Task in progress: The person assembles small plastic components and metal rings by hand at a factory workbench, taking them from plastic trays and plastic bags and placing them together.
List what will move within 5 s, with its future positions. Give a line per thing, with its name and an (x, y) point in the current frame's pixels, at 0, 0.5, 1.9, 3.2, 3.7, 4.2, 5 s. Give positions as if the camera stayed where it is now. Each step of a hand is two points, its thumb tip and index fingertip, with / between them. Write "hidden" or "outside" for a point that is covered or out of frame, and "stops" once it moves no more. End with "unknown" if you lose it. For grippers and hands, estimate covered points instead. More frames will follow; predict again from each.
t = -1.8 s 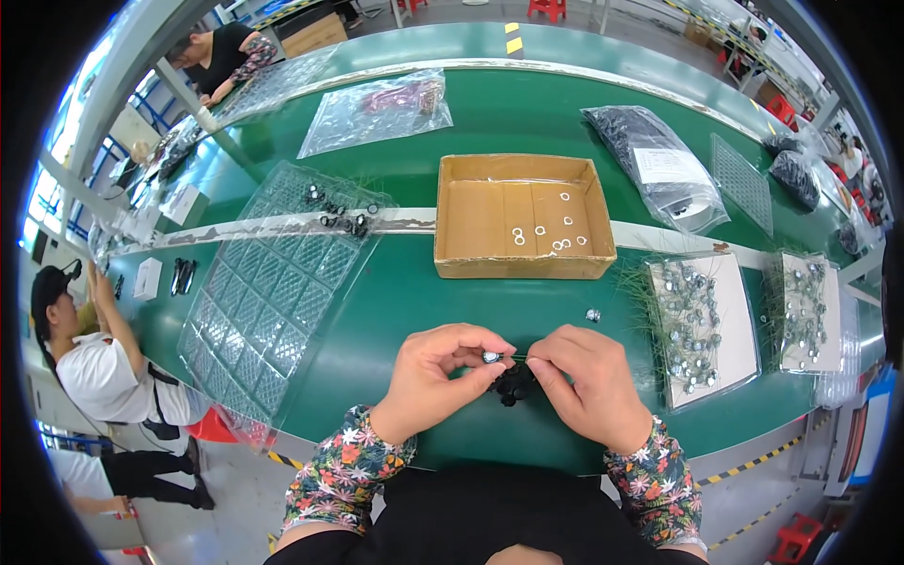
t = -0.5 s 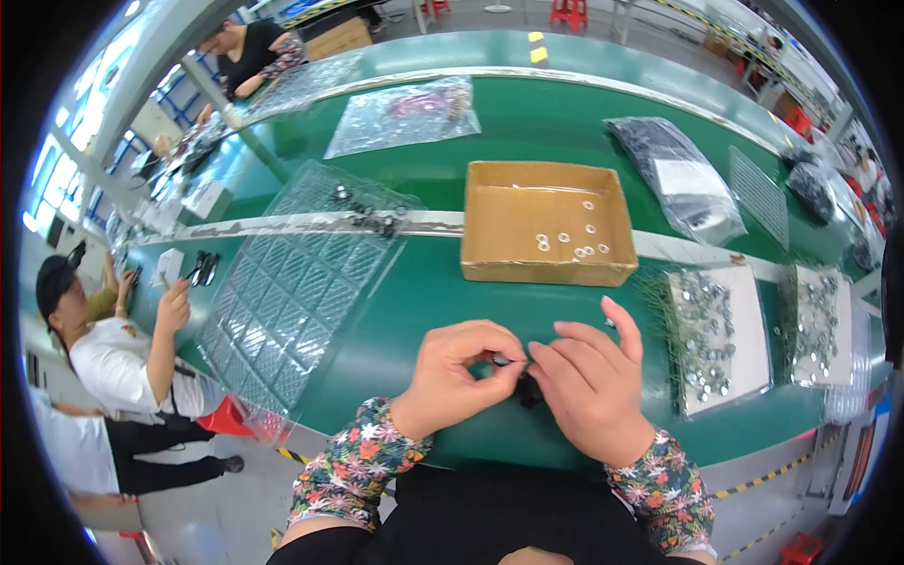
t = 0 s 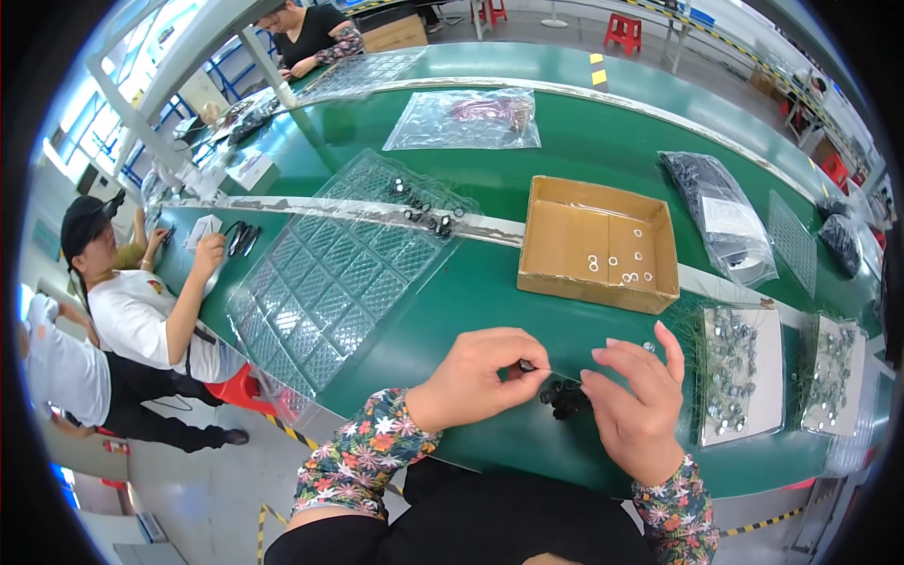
small round silver wired component with white ring: hidden hidden hidden hidden (758, 376) (751, 381) (676, 374)
left hand: (547, 371)/(547, 367) (379, 171)/(382, 165) (451, 291)/(452, 287) (590, 369)/(591, 361) (680, 399)/(696, 389) (744, 393)/(759, 380) (681, 388)/(678, 376)
right hand: (604, 388)/(601, 381) (618, 377)/(618, 371) (772, 383)/(770, 381) (771, 401)/(774, 389) (762, 389)/(767, 372) (757, 396)/(775, 373) (687, 381)/(697, 358)

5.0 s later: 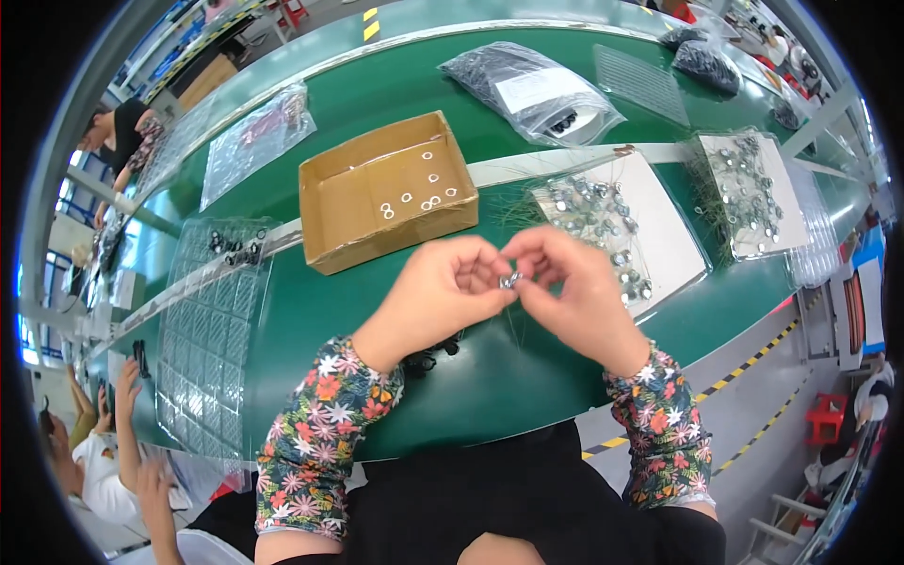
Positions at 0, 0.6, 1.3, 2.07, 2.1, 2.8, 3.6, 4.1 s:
small round silver wired component with white ring: (507, 281) (482, 305) (476, 322) (452, 322) (451, 319) (437, 312) (443, 331) (429, 347)
small round silver wired component: (518, 278) (530, 272) (625, 227) hidden hidden hidden hidden hidden
left hand: (522, 293)/(513, 283) (490, 314)/(480, 308) (474, 335)/(482, 314) (460, 336)/(458, 316) (459, 333)/(457, 313) (427, 314)/(449, 300) (452, 346)/(449, 318) (442, 359)/(433, 334)
right hand: (529, 282)/(521, 253) (549, 280)/(538, 273) (640, 247)/(635, 229) (475, 329)/(475, 319) (477, 328)/(478, 318) (644, 231)/(645, 226) (454, 342)/(450, 333) (453, 348)/(448, 342)

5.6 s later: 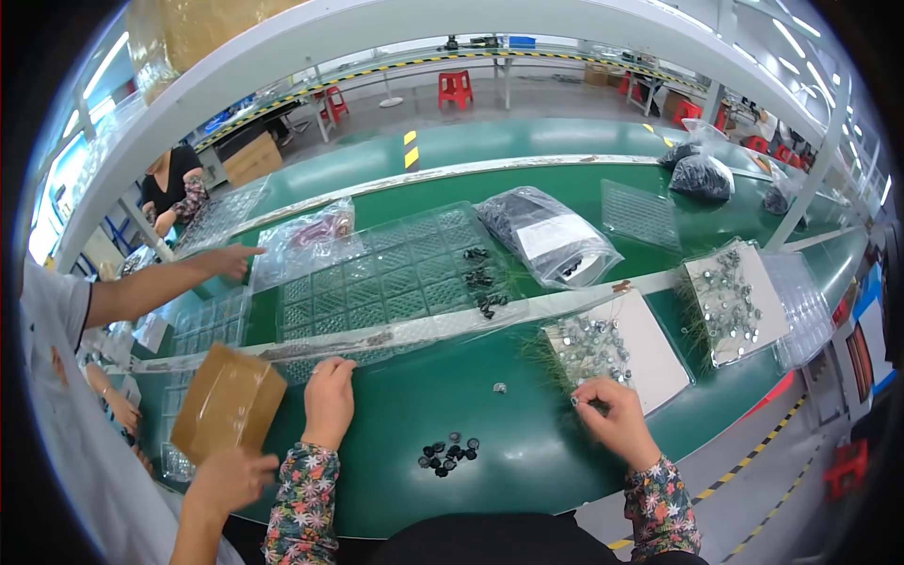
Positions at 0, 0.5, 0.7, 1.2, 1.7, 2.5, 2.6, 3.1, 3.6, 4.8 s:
small round silver wired component with white ring: (575, 401) (584, 401) (573, 413) (580, 420) (566, 412) (566, 397) (561, 396) (582, 391) (606, 367) (603, 124)
plastic bag of black parts with green label: (548, 237) (548, 237) (541, 241) (558, 237) (596, 236) (605, 240) (603, 236) (586, 171) (496, 200) (509, 261)
small clear bag of white sheets: (554, 234) (554, 234) (550, 238) (570, 235) (606, 235) (614, 234) (607, 229) (601, 139) (537, 148) (511, 199)
left hand: (354, 375)/(358, 366) (508, 252)/(499, 248) (534, 237)/(503, 219) (562, 239)/(542, 209) (595, 242)/(584, 210) (597, 277)/(605, 265) (599, 257)/(596, 256) (568, 100)/(568, 111) (480, 42)/(488, 55) (368, 74)/(392, 92)
right hand: (588, 406)/(590, 403) (595, 402)/(593, 397) (585, 417)/(583, 412) (592, 421)/(595, 415) (579, 416)/(583, 409) (579, 402)/(584, 396) (577, 400)/(580, 394) (590, 398)/(596, 393) (609, 372)/(609, 371) (634, 146)/(604, 133)

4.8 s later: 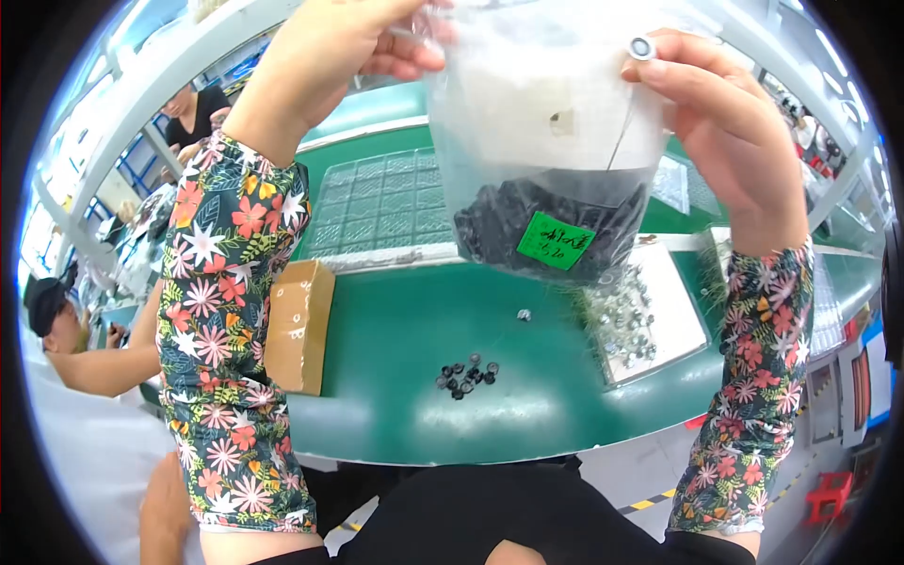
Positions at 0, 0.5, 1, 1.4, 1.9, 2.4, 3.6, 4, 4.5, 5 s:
small round silver wired component with white ring: (641, 48) (774, 77) (780, 84) (707, 93) (676, 147) (647, 211) hidden hidden hidden (654, 264)
clear plastic compartment tray: (395, 202) (395, 202) (438, 183) (446, 172) stops
plastic bag of black parts with green label: (548, 162) (667, 160) (718, 159) (657, 136) (639, 174) (617, 196) (612, 211) (624, 207) (613, 212) (596, 212)
small clear bag of white sheets: (554, 106) (639, 117) (743, 131) (675, 118) (645, 174) (624, 190) (622, 213) (607, 213) (575, 177) (592, 142)
left hand: outside/(445, 9) (452, 244)/(452, 216) (460, 241)/(464, 227) (530, 232)/(531, 225) (633, 197)/(629, 182) (576, 195)/(573, 165) (599, 232)/(606, 227) (579, 240)/(591, 234) (526, 151)/(533, 146) (543, 106)/(547, 107)
right hand: (669, 70)/(643, 57) (795, 108)/(773, 84) (798, 99)/(780, 84) (713, 106)/(706, 100) (681, 156)/(676, 150) (653, 219)/(648, 218) (645, 293)/(644, 285) (656, 307)/(656, 297) (647, 297)/(649, 289) (666, 274)/(668, 266)

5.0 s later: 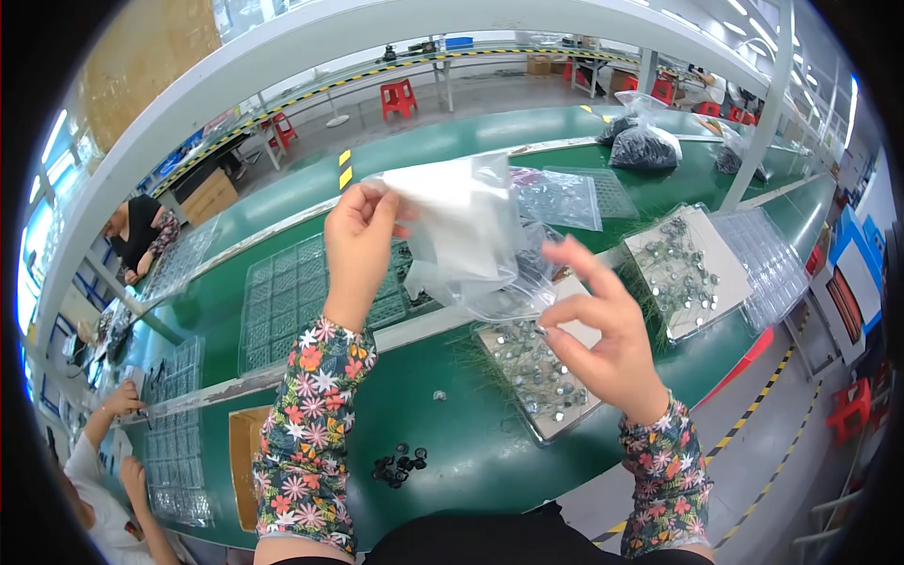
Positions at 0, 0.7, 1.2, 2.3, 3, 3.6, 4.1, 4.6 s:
small round silver wired component with white ring: (541, 329) (602, 246) hidden (473, 425) (399, 441) (404, 432) (402, 443) (401, 442)
small clear bag of white sheets: (452, 219) (562, 223) (596, 181) (583, 232) stops
shallow cardboard box with white rings: (250, 463) (250, 463) (250, 463) (274, 468) (288, 422) (280, 423) stops
left hand: (401, 194)/(407, 192) (498, 193)/(509, 187) (294, 322)/(298, 295) (334, 510)/(311, 478) (290, 487)/(293, 469) (385, 443)/(386, 422) (406, 450)/(399, 431) (406, 449)/(401, 433)
right hand: (558, 333)/(557, 326) (608, 251)/(604, 246) (619, 180)/(618, 179) (483, 427)/(478, 426) (413, 443)/(409, 442) (413, 438)/(412, 439) (415, 447)/(416, 446) (412, 442)/(411, 437)

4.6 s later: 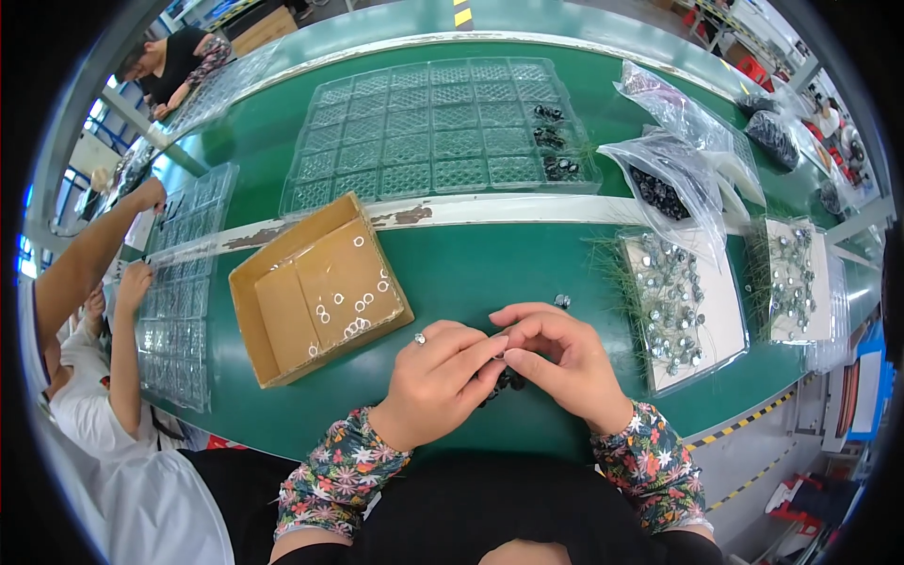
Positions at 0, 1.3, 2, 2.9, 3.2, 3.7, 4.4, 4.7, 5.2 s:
small round silver wired component with white ring: (500, 353) (508, 378) (497, 372) hidden hidden (485, 352) (494, 362) (490, 366) (459, 357)
left hand: (500, 361)/(509, 342) (509, 391)/(513, 372) (500, 384)/(502, 362) (494, 381)/(497, 360) (492, 382)/(493, 362) (489, 366)/(492, 344) (496, 375)/(501, 354) (492, 378)/(497, 357) (463, 368)/(472, 345)
right hand: (516, 356)/(514, 348) (593, 116)/(571, 113) (577, 120)/(576, 123) (573, 107)/(565, 106) (592, 91)/(582, 90) (598, 113)/(577, 107) (582, 101)/(574, 96) (595, 114)/(591, 113) (544, 225)/(524, 201)

